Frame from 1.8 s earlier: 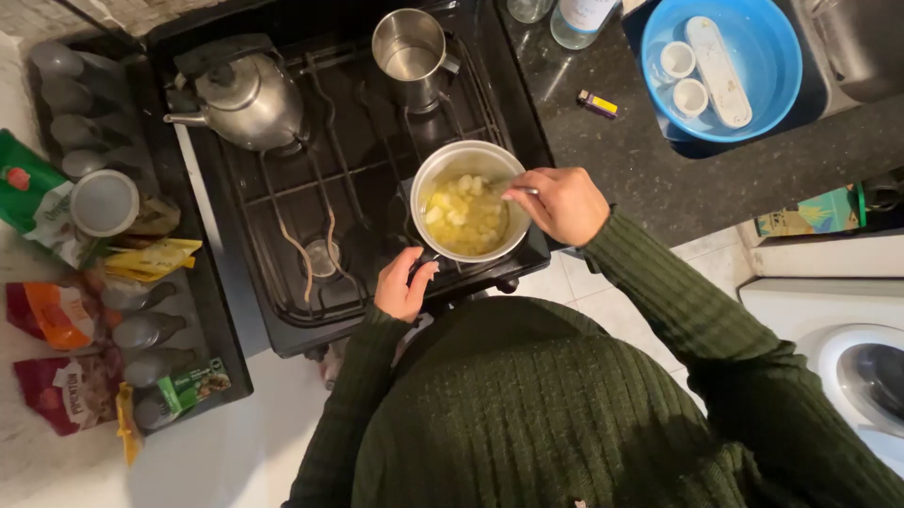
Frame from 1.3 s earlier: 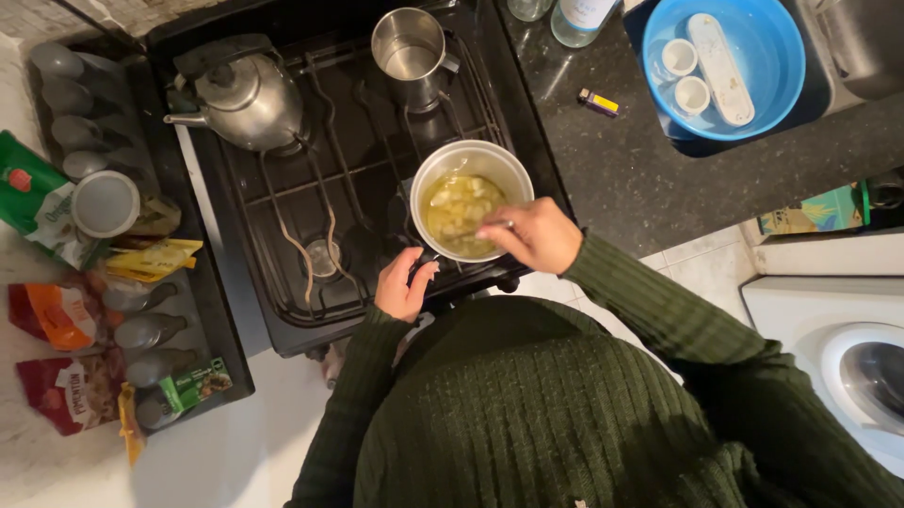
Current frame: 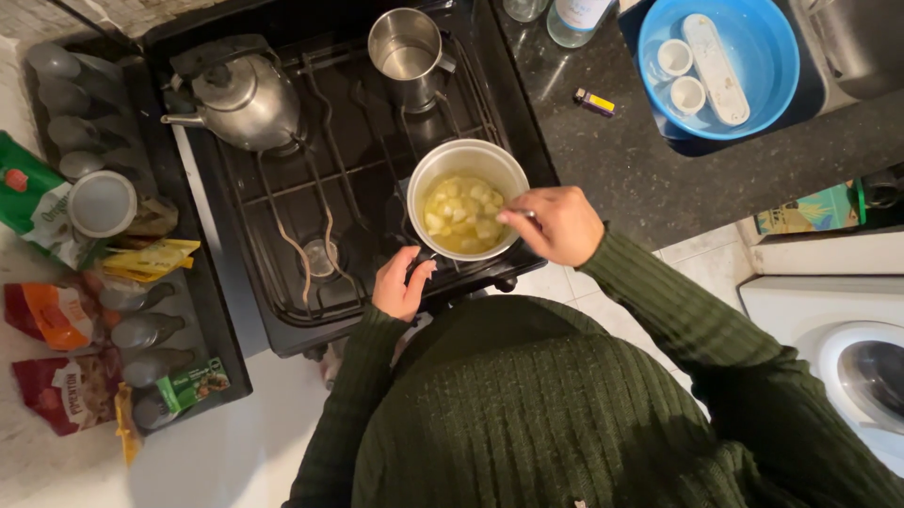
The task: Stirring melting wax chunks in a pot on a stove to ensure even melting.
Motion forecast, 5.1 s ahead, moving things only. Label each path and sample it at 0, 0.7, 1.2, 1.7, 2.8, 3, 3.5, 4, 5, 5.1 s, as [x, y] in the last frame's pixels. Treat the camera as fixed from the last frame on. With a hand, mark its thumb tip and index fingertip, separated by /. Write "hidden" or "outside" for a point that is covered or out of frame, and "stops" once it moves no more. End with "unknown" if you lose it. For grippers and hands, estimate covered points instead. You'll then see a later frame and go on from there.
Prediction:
metal spoon: [501, 214] [502, 214] [499, 191] [505, 224] [506, 209] [493, 242] [494, 210] [513, 208] [503, 222] [497, 238]
right hand: [502, 217]/[508, 213] [507, 216]/[512, 215] [501, 194]/[507, 189] [508, 217]/[518, 219] [509, 215]/[513, 212] [495, 245]/[499, 244] [491, 209]/[497, 206] [515, 205]/[522, 204] [505, 220]/[516, 219] [498, 236]/[510, 236]

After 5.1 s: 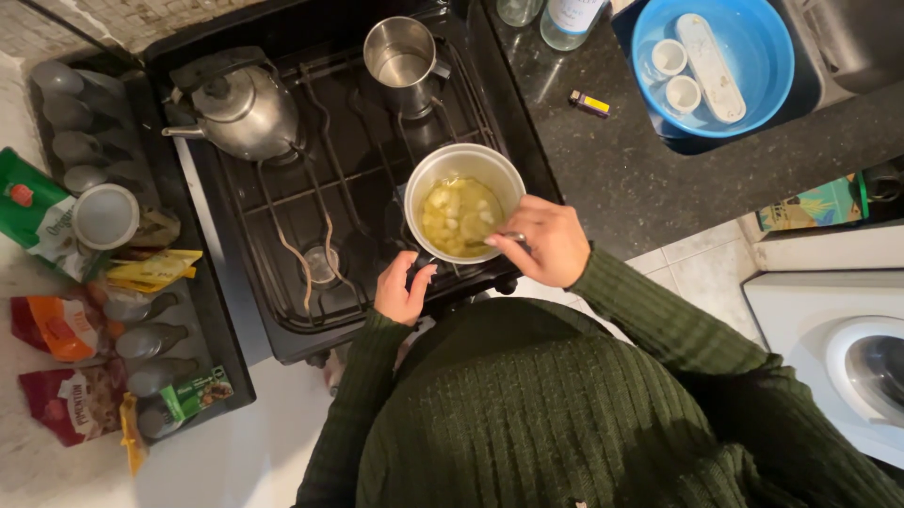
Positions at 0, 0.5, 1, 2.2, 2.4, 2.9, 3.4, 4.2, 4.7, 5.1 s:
metal spoon: [490, 240] [488, 220] [505, 202] [486, 231] [505, 228] [504, 215] [505, 208] [501, 201] [492, 231] [496, 235]
right hand: [491, 238]/[504, 238] [485, 215]/[492, 212] [505, 199]/[510, 195] [483, 228]/[486, 223] [502, 217]/[512, 219] [507, 219]/[515, 212] [505, 208]/[510, 203] [500, 201]/[506, 196] [490, 233]/[494, 226] [497, 236]/[500, 230]

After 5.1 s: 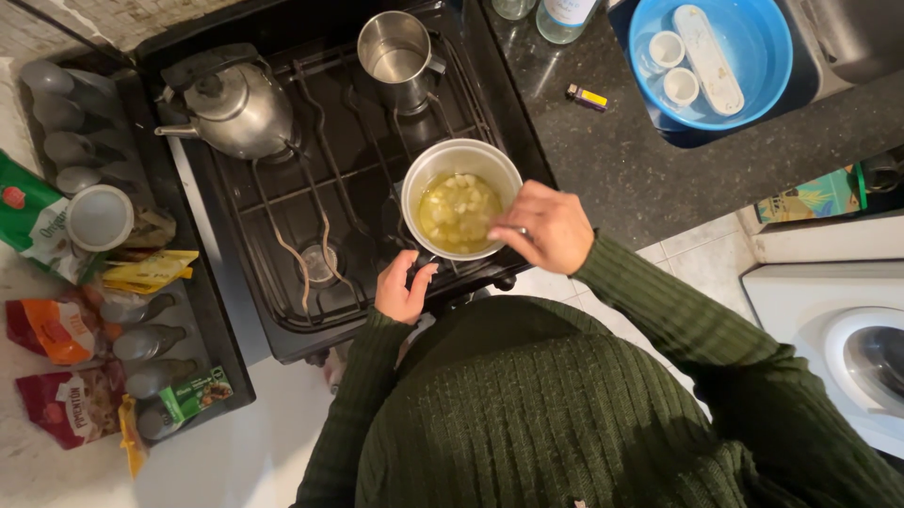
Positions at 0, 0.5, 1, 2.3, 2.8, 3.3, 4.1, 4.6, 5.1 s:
metal spoon: [494, 231] [505, 195] [496, 211] [513, 169] [489, 170] [480, 166] [486, 171] [486, 168] [477, 175]
right hand: [495, 233]/[499, 226] [504, 197]/[509, 193] [498, 207]/[506, 206] [525, 158]/[530, 160] [487, 157]/[491, 149] [481, 151]/[487, 143] [488, 163]/[488, 150] [486, 160]/[489, 146] [475, 166]/[477, 152]

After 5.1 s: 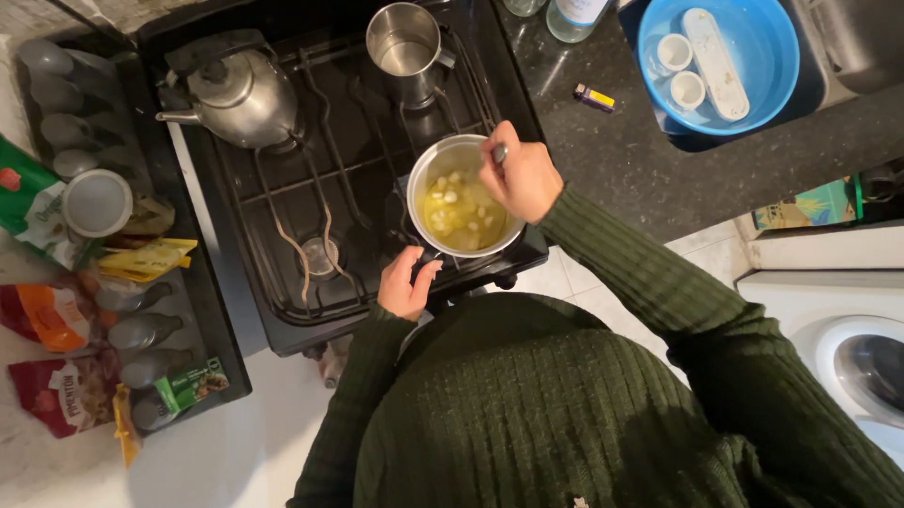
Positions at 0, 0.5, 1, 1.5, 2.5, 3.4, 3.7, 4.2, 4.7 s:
metal spoon: [487, 171] [481, 167] [478, 164] [479, 160] [465, 176] [457, 164] [462, 159] [460, 189] [452, 184]
right hand: [486, 162]/[489, 148] [482, 161]/[483, 147] [479, 156]/[482, 143] [478, 151]/[480, 136] [465, 179]/[467, 163] [460, 160]/[461, 145] [463, 152]/[463, 138] [465, 186]/[467, 178] [448, 183]/[450, 175]

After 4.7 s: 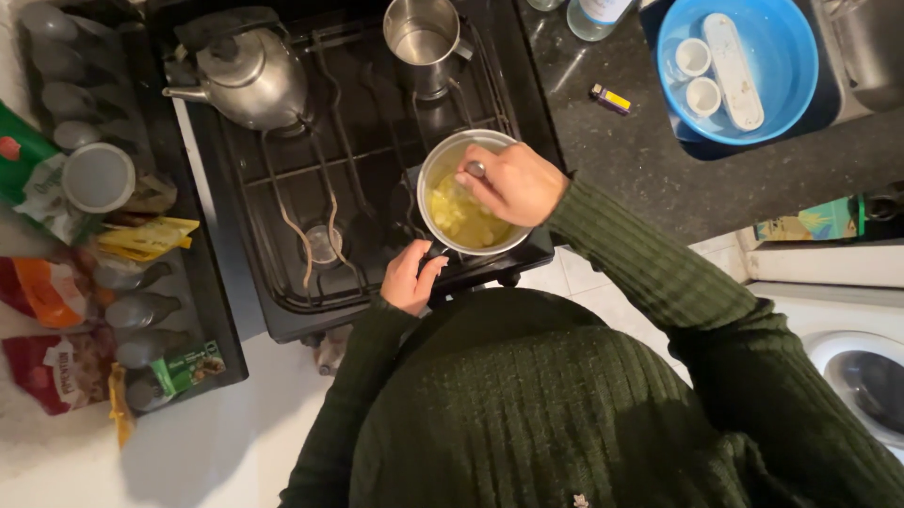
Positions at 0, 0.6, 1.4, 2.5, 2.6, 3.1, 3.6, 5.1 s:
small white saucepan: [475, 193] [476, 192] [476, 191] [480, 196] [483, 197] [497, 202] [483, 195] [479, 192]
metal spoon: [466, 179] [476, 165] [474, 160] [531, 211] [535, 200] [520, 255] [537, 194] [528, 195]
right hand: [462, 178]/[464, 170] [478, 167]/[477, 158] [474, 157]/[471, 149] [539, 212]/[539, 205] [542, 201]/[541, 194] [529, 259]/[527, 254] [537, 201]/[536, 198] [533, 202]/[536, 196]

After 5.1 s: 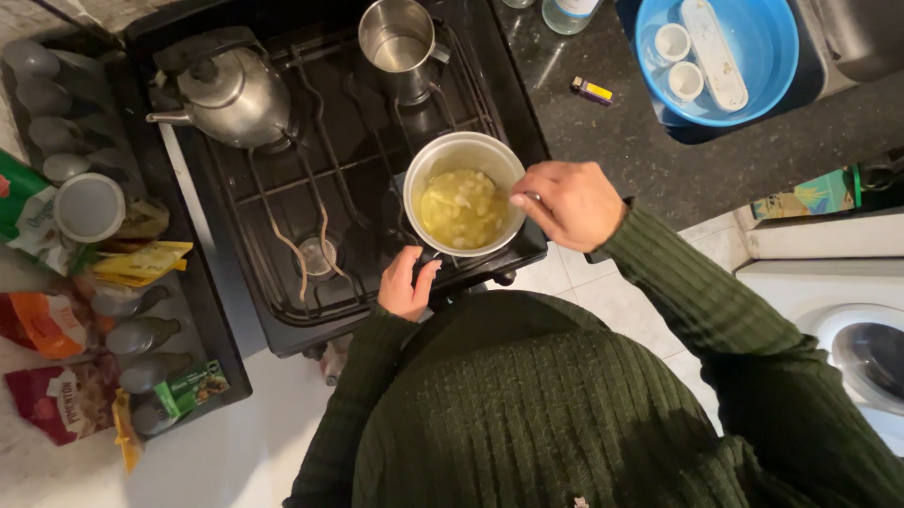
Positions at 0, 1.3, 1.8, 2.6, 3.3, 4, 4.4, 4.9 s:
small white saucepan: [465, 195] [466, 193] [494, 195] [512, 209] stops
metal spoon: [510, 195] [505, 175] [537, 198] [539, 196] [556, 226] [545, 261] [559, 220] [553, 242]
left hand: [442, 263]/[429, 257] [440, 262]/[439, 280] [462, 262]/[450, 264] [480, 280]/[467, 263] stops
right hand: [516, 201]/[519, 195] [513, 185]/[516, 177] [550, 207]/[543, 194] [561, 225]/[554, 213] [573, 236]/[570, 233] [550, 267]/[541, 262] [569, 228]/[574, 229] [565, 251]/[563, 250]

